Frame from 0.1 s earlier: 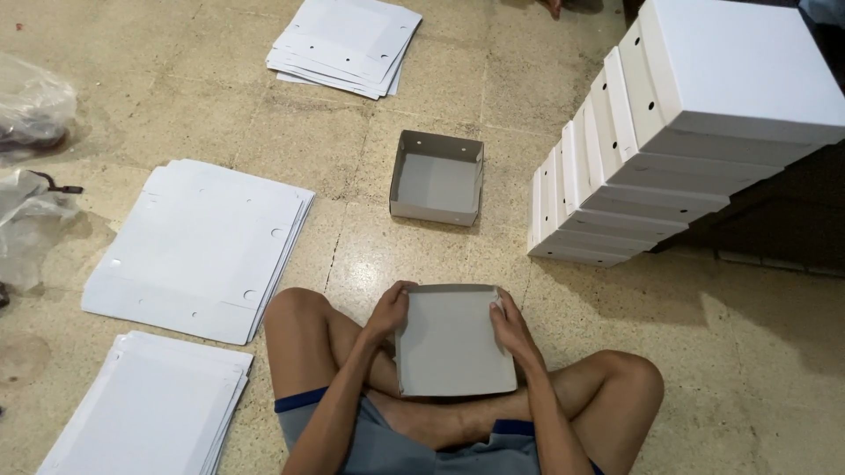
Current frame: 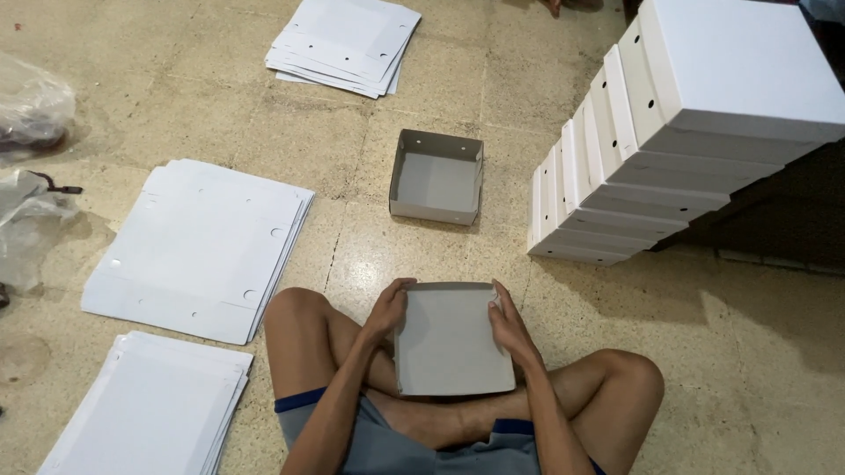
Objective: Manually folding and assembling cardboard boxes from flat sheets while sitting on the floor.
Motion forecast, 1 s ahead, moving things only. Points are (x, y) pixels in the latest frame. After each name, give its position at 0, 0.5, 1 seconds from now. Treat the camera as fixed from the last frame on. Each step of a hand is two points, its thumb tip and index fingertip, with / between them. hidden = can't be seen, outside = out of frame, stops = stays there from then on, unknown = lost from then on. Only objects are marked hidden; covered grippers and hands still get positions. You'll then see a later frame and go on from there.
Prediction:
shallow gray cardboard box lid: (453, 339) (450, 356) (451, 359)
left hand: (401, 292)/(415, 284) (402, 301)/(419, 299) (403, 301)/(419, 302)
right hand: (490, 302)/(494, 283) (493, 313)/(481, 304) (499, 314)/(483, 310)

